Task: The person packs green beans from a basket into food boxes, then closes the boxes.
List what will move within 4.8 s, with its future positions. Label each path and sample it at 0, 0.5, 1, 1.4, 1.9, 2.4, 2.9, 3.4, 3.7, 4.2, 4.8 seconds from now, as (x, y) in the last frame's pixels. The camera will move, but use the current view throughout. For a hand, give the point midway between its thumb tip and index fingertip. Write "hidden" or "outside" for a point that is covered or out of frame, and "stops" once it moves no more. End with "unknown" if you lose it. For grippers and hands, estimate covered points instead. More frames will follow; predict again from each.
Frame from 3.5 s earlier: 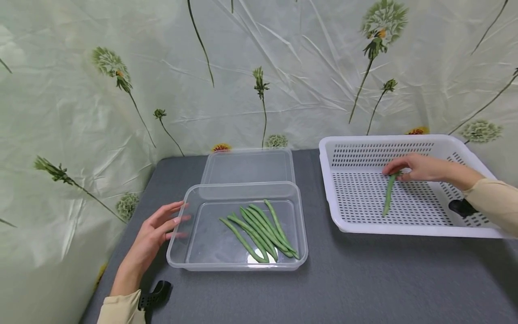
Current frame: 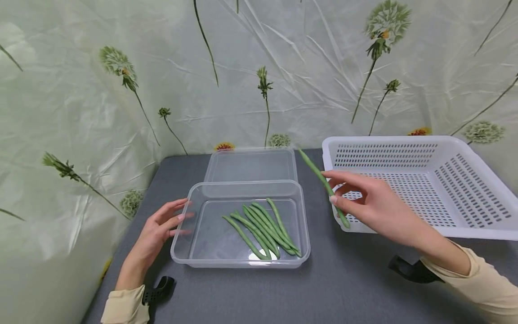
green bean: (326, 185) (283, 202) (272, 218) (271, 227) stops
left hand: (181, 208) (181, 208) (181, 208) (182, 208) (181, 208) (177, 202) (181, 188) (187, 182) (189, 179) (195, 178) (198, 181)
right hand: (325, 190) (282, 208) (270, 219) (270, 220) (282, 211) (283, 200) (289, 178) (297, 168) (298, 167) (297, 172) (295, 170)

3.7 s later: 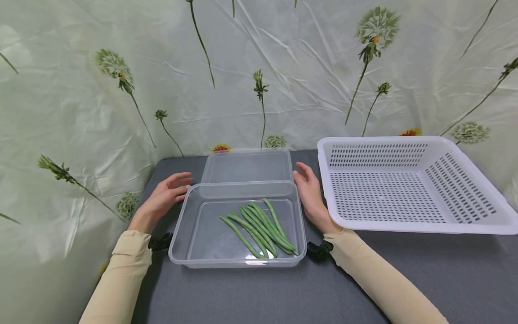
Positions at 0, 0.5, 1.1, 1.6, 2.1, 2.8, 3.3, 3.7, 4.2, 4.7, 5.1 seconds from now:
translucent plastic box lid: (248, 170) (247, 170) (248, 168) (247, 161) (244, 151) (239, 144) (234, 145) (235, 146) (232, 150) (227, 153) (226, 176)
left hand: (186, 181) (192, 180) (195, 183) (194, 181) (193, 172) (185, 164) (179, 167) (177, 167) (172, 167) (168, 168) (167, 168)
right hand: (294, 167) (293, 172) (291, 171) (291, 164) (292, 163) (291, 165) (291, 166) (298, 159) (300, 160) (304, 157) (299, 167)

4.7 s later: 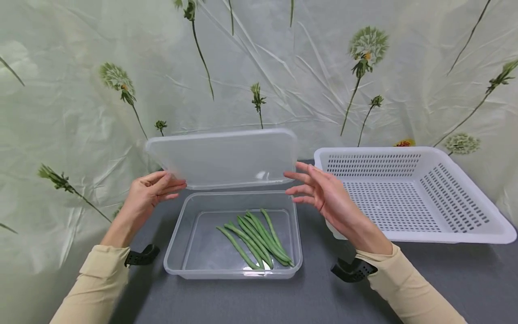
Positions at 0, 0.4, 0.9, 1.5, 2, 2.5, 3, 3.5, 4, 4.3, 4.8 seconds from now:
translucent plastic box lid: (226, 161) (224, 183) (229, 206) (232, 218) (231, 225) (231, 229) stops
left hand: (168, 176) (168, 175) (173, 188) (173, 204) (171, 212) (172, 212) (173, 212) (175, 215) (175, 211) (184, 208) (205, 208)
right hand: (299, 165) (295, 175) (285, 200) (288, 211) (288, 216) (289, 219) (291, 223) (292, 226) (291, 225) (277, 218) (259, 209)

